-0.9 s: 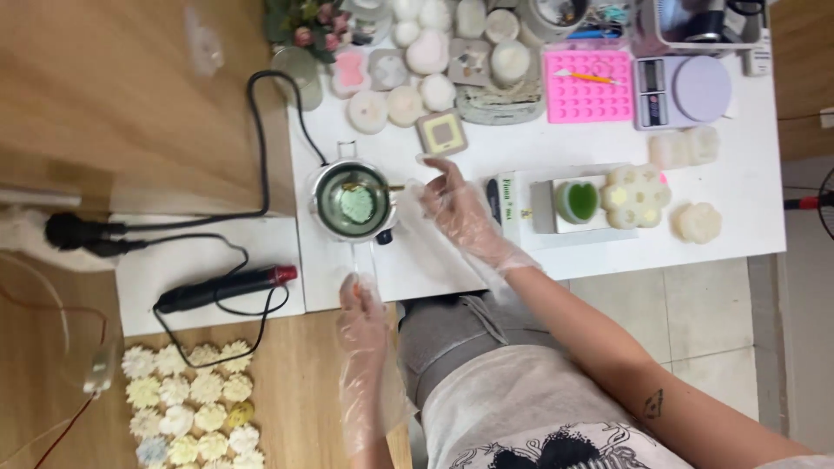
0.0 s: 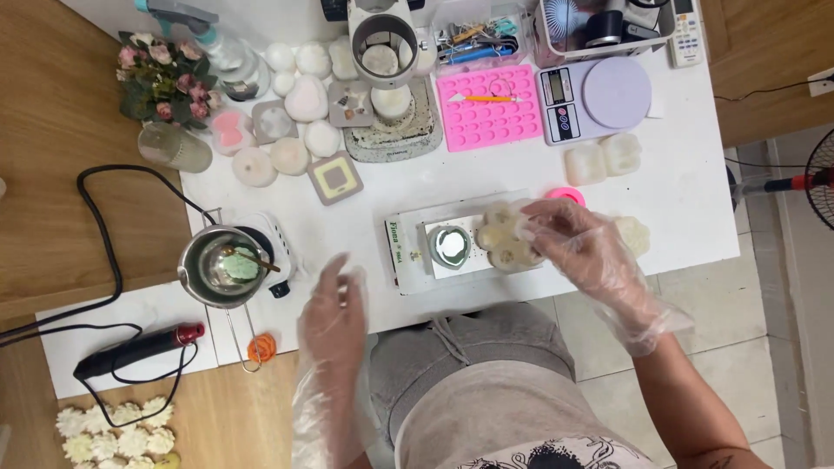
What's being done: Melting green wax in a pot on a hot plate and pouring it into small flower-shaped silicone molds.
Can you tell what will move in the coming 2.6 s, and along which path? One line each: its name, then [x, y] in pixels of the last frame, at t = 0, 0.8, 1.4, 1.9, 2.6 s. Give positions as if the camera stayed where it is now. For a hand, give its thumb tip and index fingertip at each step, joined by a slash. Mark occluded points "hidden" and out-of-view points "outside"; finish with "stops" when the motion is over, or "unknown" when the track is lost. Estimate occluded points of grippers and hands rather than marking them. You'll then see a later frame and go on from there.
round white silicone mold: [391, 102] [395, 103] [391, 107] [454, 163] [372, 153]
left hand: [355, 279]/[341, 256] [391, 323]/[362, 304] [371, 332]/[352, 319] [372, 307]/[358, 287] [370, 297]/[358, 275]
right hand: [528, 240]/[524, 218] [396, 125]/[405, 84] [376, 108]/[370, 78] [463, 181]/[427, 144] [363, 179]/[354, 124]

